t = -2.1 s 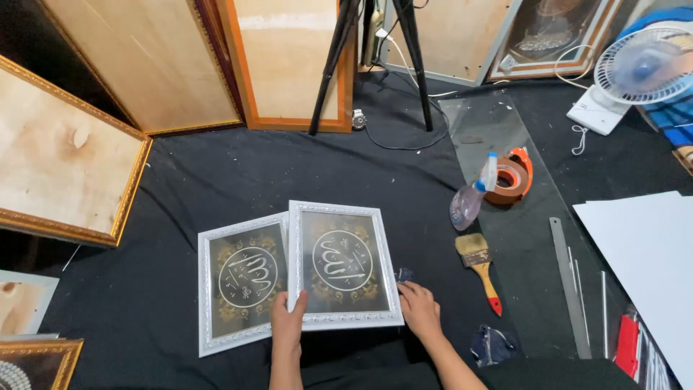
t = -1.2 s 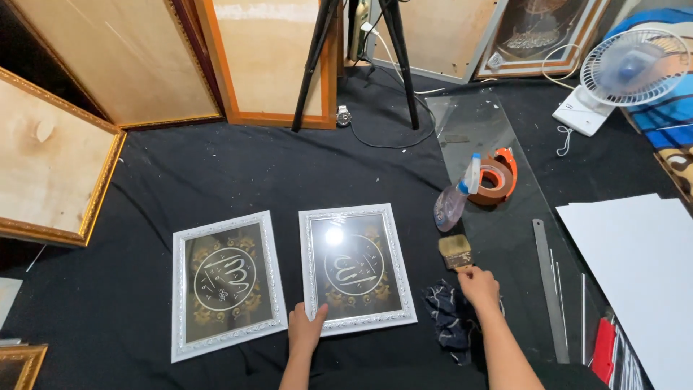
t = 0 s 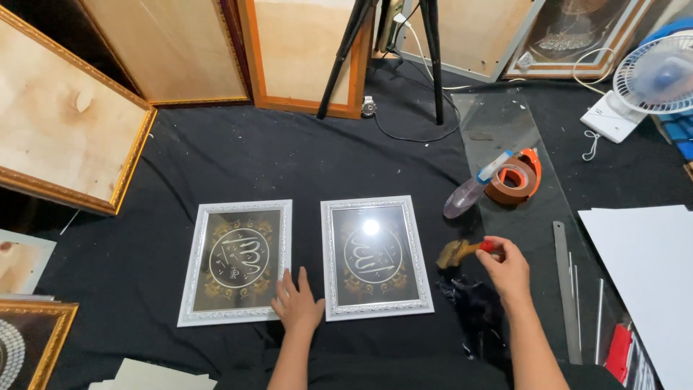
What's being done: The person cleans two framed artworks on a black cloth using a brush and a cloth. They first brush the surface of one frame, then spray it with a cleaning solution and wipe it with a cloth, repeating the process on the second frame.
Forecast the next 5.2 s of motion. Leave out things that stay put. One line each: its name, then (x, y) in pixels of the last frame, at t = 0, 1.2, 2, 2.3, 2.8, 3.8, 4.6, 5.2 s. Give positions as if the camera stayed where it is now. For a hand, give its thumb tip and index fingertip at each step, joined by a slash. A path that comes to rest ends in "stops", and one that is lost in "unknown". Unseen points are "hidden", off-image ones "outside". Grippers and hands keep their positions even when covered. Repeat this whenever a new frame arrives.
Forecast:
paintbrush with red-tipped wooden handle: (468, 250) (369, 252) (329, 205) (405, 184) (377, 188) (386, 252) (343, 293) (350, 285)
left hand: (321, 302)/(301, 269) (304, 254)/(317, 258) (296, 251)/(305, 255) (303, 249)/(313, 253) (302, 247)/(316, 251) (300, 249)/(318, 252) (300, 249)/(320, 252) (295, 246)/(316, 247)
right hand: (480, 253)/(484, 240) (369, 247)/(369, 246) (337, 195)/(341, 205) (405, 180)/(409, 186) (383, 176)/(386, 183) (382, 252)/(388, 253) (338, 296)/(341, 298) (355, 272)/(363, 284)

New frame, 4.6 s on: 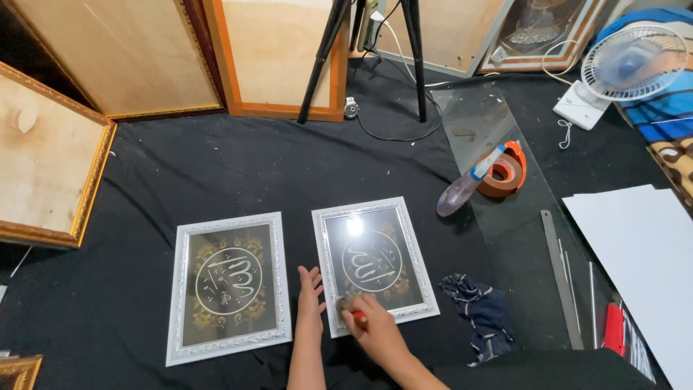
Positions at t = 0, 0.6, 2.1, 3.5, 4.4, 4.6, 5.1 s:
paintbrush with red-tipped wooden handle: (352, 312) (360, 303) (411, 197) (335, 324) (341, 195) (410, 196) (381, 294)
left hand: (299, 268)/(317, 268) (292, 266)/(314, 263) (297, 263)/(316, 263) (278, 265)/(303, 256) (272, 262)/(297, 254) (277, 262)/(300, 255) (379, 310)/(387, 288)
right hand: (345, 315)/(348, 316) (359, 287)/(370, 299) (421, 179)/(421, 191) (330, 317)/(341, 322) (345, 183)/(350, 190) (414, 182)/(419, 189) (378, 326)/(375, 292)

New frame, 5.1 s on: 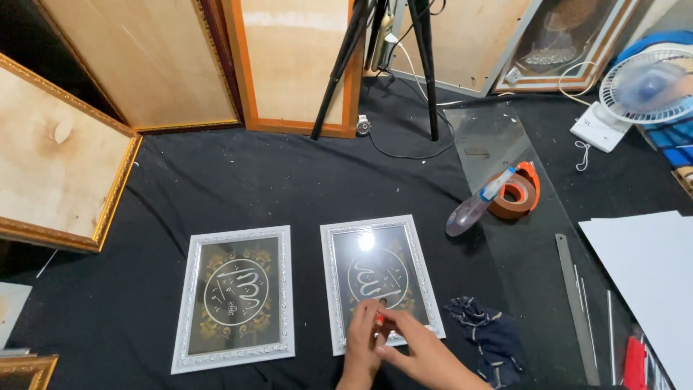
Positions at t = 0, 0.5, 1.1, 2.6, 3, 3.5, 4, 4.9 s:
paintbrush with red-tipped wooden handle: (381, 314) (304, 225) (365, 224) (457, 349) (399, 341) (380, 342) (331, 297) (314, 216)
left hand: (379, 330)/(388, 308) (313, 218)/(315, 225) (370, 229)/(374, 222) (459, 354)/(467, 347) (399, 343)/(400, 336) (381, 346)/(382, 339) (329, 301)/(336, 293) (315, 220)/(318, 215)
right hand: (376, 347)/(376, 312) (437, 291)/(432, 293) (440, 279)/(433, 281) (471, 261)/(461, 258) (474, 262)/(464, 259) (470, 265)/(459, 262) (460, 267)/(450, 266) (449, 269)/(439, 269)

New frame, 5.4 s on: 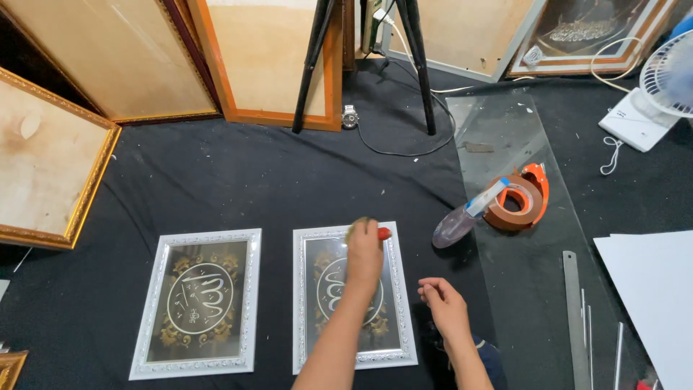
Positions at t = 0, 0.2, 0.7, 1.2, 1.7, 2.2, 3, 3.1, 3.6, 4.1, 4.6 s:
paintbrush with red-tipped wooden handle: (366, 233) (404, 227) (286, 249) (375, 278) (374, 304) (287, 330) (292, 364) (276, 364) (419, 362) (402, 273) (363, 220)
left hand: (373, 241)/(376, 228) (407, 222)/(407, 220) (292, 255)/(289, 249) (376, 278)/(376, 274) (383, 320)/(381, 305) (290, 333)/(293, 326) (296, 368)/(297, 362) (283, 369)/(284, 363) (425, 371)/(425, 365) (409, 269)/(395, 263) (365, 214)/(360, 231)
right hand: (429, 287)/(418, 284) (438, 283)/(428, 280) (433, 285)/(423, 281) (441, 286)/(429, 282) (439, 287)/(429, 283) (441, 288)/(430, 284) (445, 288)/(434, 283) (446, 288)/(436, 282) (458, 286)/(447, 280) (452, 282)/(444, 276) (450, 283)/(440, 277)

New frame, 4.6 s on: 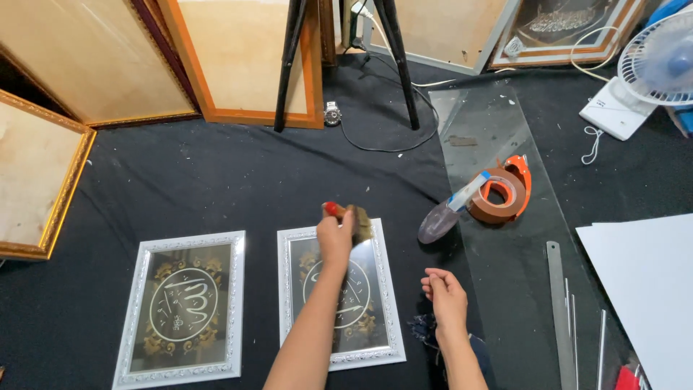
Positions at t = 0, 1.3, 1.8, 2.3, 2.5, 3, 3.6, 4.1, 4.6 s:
paintbrush with red-tipped wooden handle: (348, 218) (336, 363) (307, 333) (392, 301) (331, 297) (390, 265) (312, 234) (376, 232) (415, 380)
left hand: (349, 211)/(345, 228) (343, 372)/(342, 368) (308, 332)/(305, 342) (395, 300)/(388, 307) (330, 295)/(328, 300) (395, 269)/(389, 273) (308, 239)/(308, 235) (380, 244)/(389, 229) (421, 388)/(414, 382)
right hand: (434, 278)/(425, 272) (432, 280)/(421, 274) (433, 282)/(423, 277) (432, 281)/(423, 276) (431, 280)/(421, 276) (431, 280)/(422, 275) (426, 281)/(416, 276) (427, 278)/(418, 273) (451, 267)/(443, 261)

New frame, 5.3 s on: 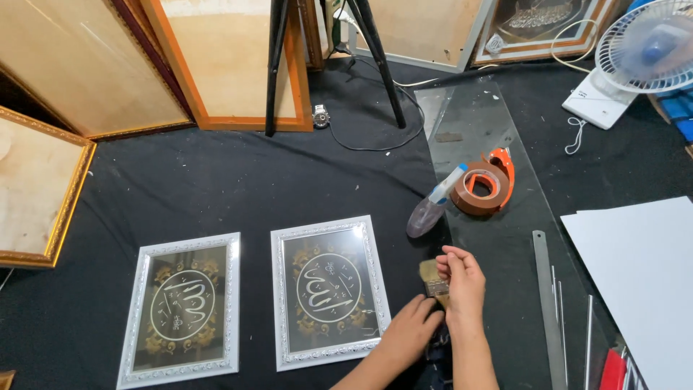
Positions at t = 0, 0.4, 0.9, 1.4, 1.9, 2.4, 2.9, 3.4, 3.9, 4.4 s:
paintbrush with red-tipped wooden handle: (439, 292) (434, 308) stops
clear spray bottle with blue nozzle: (432, 206) (432, 206) (432, 206) (413, 218) (367, 367) (363, 360) (420, 232) (423, 227) stops
dark navy patterned rag: (437, 352) (437, 352) (437, 352) (437, 352) (437, 352) (437, 352) (437, 352) (430, 345) (423, 315) (418, 343)
left hand: (431, 325)/(438, 311) (287, 351)/(275, 341) (304, 344)/(279, 314) (314, 371)/(281, 310) (313, 367)/(280, 309) (311, 369)/(273, 314) (310, 368)/(277, 315) (308, 369)/(275, 315) (314, 364)/(279, 315) (416, 346)/(392, 304)
right hand: (451, 255)/(444, 249) (397, 284)/(390, 275) (381, 307)/(387, 300) (416, 199)/(436, 186) (339, 326)/(350, 344) (338, 315)/(346, 293) (422, 206)/(445, 195) (424, 343)/(440, 323) (466, 310)/(459, 302) (453, 290)/(444, 296)

